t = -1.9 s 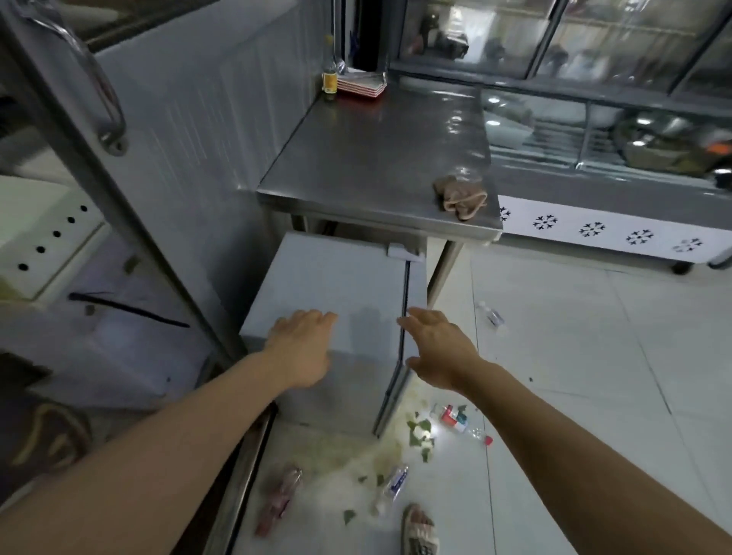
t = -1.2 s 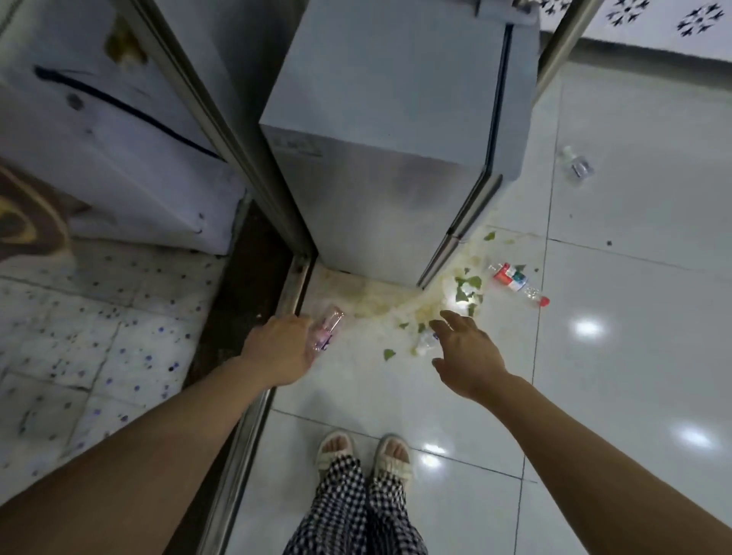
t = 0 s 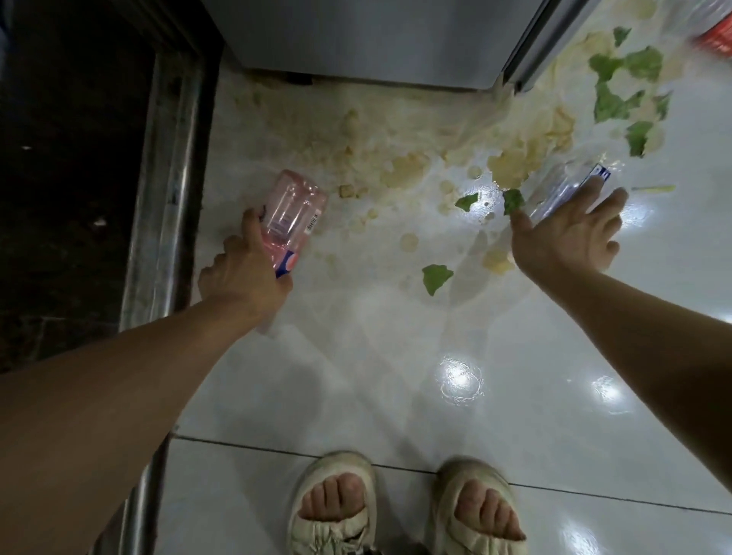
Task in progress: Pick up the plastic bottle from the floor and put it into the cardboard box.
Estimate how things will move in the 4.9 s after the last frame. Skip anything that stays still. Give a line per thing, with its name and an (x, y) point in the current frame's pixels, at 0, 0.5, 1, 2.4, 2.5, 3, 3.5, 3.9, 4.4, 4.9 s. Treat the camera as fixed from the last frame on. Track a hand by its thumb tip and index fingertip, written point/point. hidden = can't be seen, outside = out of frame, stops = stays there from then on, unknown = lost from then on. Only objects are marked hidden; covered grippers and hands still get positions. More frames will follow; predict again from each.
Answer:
pink plastic bottle with orange-red cap: (281, 238) (308, 245) hidden hidden hidden hidden outside outside outside outside
clear bottle with dark blue label: (563, 195) (586, 219) hidden hidden hidden hidden outside outside outside outside
left hand: (293, 273)/(255, 209) (319, 283)/(276, 219) unknown
right hand: (516, 204)/(605, 177) (546, 258)/(618, 209) unknown

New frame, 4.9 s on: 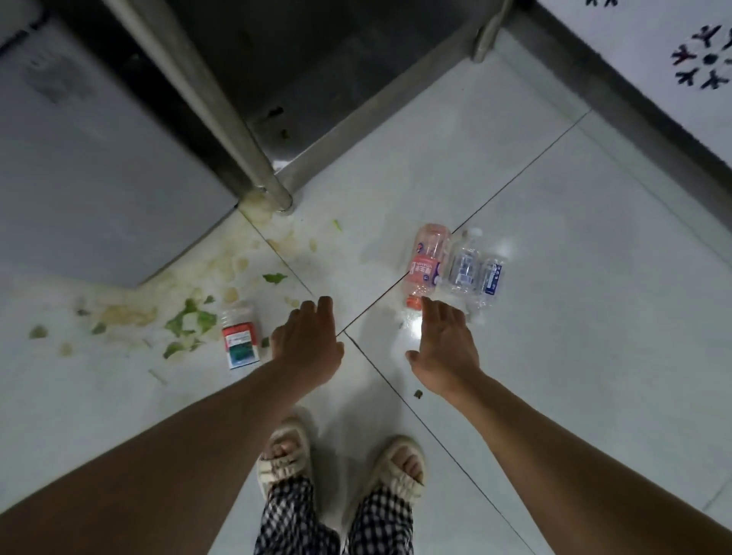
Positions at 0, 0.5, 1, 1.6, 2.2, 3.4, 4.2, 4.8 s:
clear bottle with dark blue label: (488, 281) (488, 281) (488, 281) (488, 281) (488, 281) (501, 290) outside hidden
water bottle with red cap and red-green label: (241, 347) (241, 347) (241, 347) (263, 342) (370, 292) (428, 244) outside hidden
left hand: (343, 334)/(328, 299) (232, 404)/(206, 375) (260, 383)/(227, 367) (274, 376)/(241, 349) (373, 334)/(343, 290) (422, 278)/(405, 240) outside unknown
right hand: (406, 345)/(421, 292) (297, 397)/(304, 350) (295, 393)/(301, 353) (324, 392)/(334, 355) (459, 345)/(483, 311) (493, 305)/(511, 305) outside unknown

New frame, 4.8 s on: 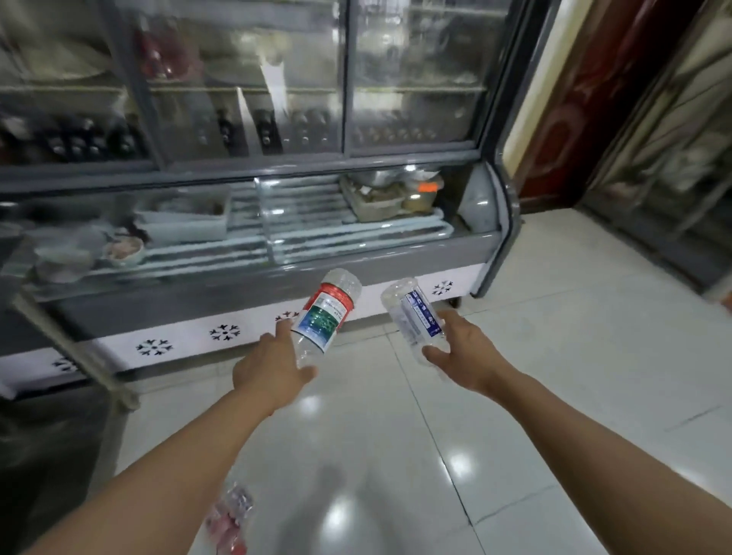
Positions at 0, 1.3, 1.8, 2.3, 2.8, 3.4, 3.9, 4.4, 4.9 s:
clear bottle with dark blue label: (414, 316) outside outside outside (725, 135) (657, 119) (597, 110) (541, 113) (520, 142)
water bottle with red cap and red-green label: (321, 319) (707, 226) outside (711, 169) (680, 135) (631, 129) (576, 122) (535, 130) (522, 158)
left hand: (317, 363)/(289, 322) (706, 251)/(684, 224) outside/(726, 187) (721, 183)/(701, 169) (690, 146)/(673, 136) (648, 136)/(632, 131) (591, 124)/(580, 125) (551, 128)/(540, 131) (536, 151)/(531, 158)
right hand: (422, 345)/(432, 313) outside outside outside outside (668, 124)/(663, 119) (606, 113)/(600, 109) (550, 114)/(540, 112) (529, 141)/(518, 141)

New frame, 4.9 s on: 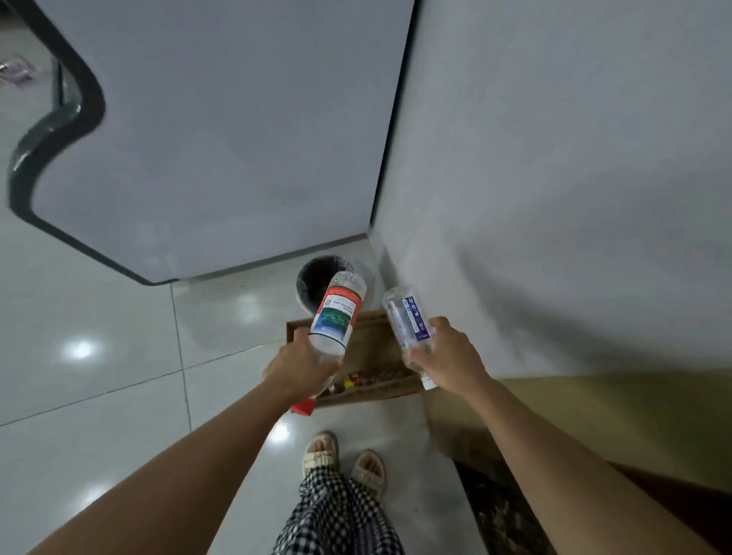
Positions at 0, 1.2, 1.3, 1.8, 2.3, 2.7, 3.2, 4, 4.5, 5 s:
clear bottle with dark blue label: (409, 323) (386, 342) (387, 342) (384, 355) (384, 355) (384, 355) (384, 355) hidden hidden hidden
water bottle with red cap and red-green label: (334, 319) (366, 346) (366, 346) (365, 356) (365, 356) (365, 356) (365, 356) hidden hidden hidden
left hand: (340, 358)/(311, 335) (371, 357)/(354, 351) (371, 357)/(354, 350) (363, 362)/(355, 345) (317, 343)/(314, 319) (260, 359)/(247, 317) (21, 491)/outside unknown
right hand: (406, 351)/(426, 326) (382, 352)/(393, 345) (383, 353)/(393, 346) (379, 359)/(386, 347) (354, 351)/(355, 317) (320, 358)/(307, 309) (156, 429)/(120, 365) outside outside outside

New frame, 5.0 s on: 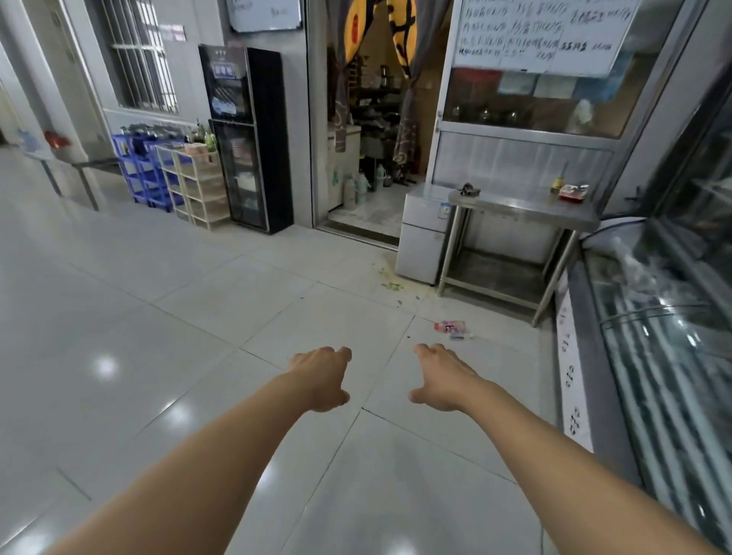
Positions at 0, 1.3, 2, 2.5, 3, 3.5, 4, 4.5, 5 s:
pink plastic bottle with orange-red cap: (450, 327) (450, 327) (450, 327) (450, 327) (450, 327) (453, 326) (455, 303) (473, 250) (479, 228)
small clear bottle with white cap and pale label: (460, 336) (460, 336) (460, 336) (460, 336) (460, 336) (460, 335) (465, 317) (484, 259) (481, 242)
left hand: (349, 388)/(348, 349) (407, 230)/(411, 224) (439, 236)/(445, 235) (451, 266)/(454, 265) (446, 315)/(448, 311) (448, 330)/(453, 321) (450, 305)/(455, 298) (466, 250)/(474, 245) (469, 227)/(483, 224)
right hand: (409, 392)/(418, 351) (430, 238)/(440, 234) (458, 249)/(469, 253) (461, 277)/(470, 283) (452, 320)/(461, 325) (452, 329)/(459, 337) (458, 312)/(467, 318) (476, 255)/(487, 258) (471, 235)/(485, 238)

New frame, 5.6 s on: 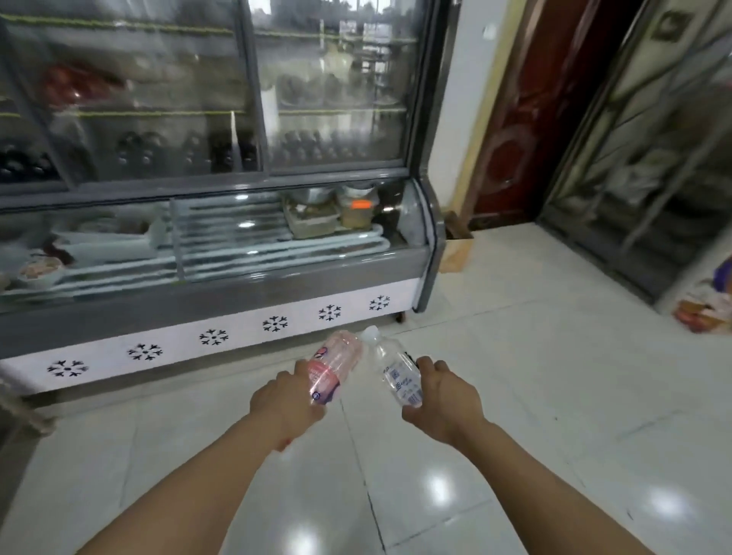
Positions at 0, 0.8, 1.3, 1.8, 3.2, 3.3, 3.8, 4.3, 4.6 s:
pink plastic bottle with orange-red cap: (326, 374) (565, 274) (628, 228) (638, 197) (561, 141) (549, 140) (507, 137) (494, 148) (482, 166)
small clear bottle with white cap and pale label: (397, 370) (652, 295) (701, 242) (695, 203) (580, 134) (569, 132) (518, 125) (485, 140) (471, 157)
left hand: (326, 400)/(306, 364) (559, 287)/(545, 266) (623, 240)/(610, 221) (637, 208)/(623, 192) (565, 146)/(552, 142) (554, 144)/(541, 139) (513, 141)/(499, 137) (501, 151)/(491, 153) (488, 167)/(480, 173)
right hand: (401, 401)/(416, 364) (654, 318)/(676, 298) (703, 259)/(721, 245) (701, 216)/(709, 202) (591, 141)/(585, 133) (579, 137)/(574, 130) (526, 127)/(520, 121) (494, 140)/(485, 137) (480, 157)/(469, 154)

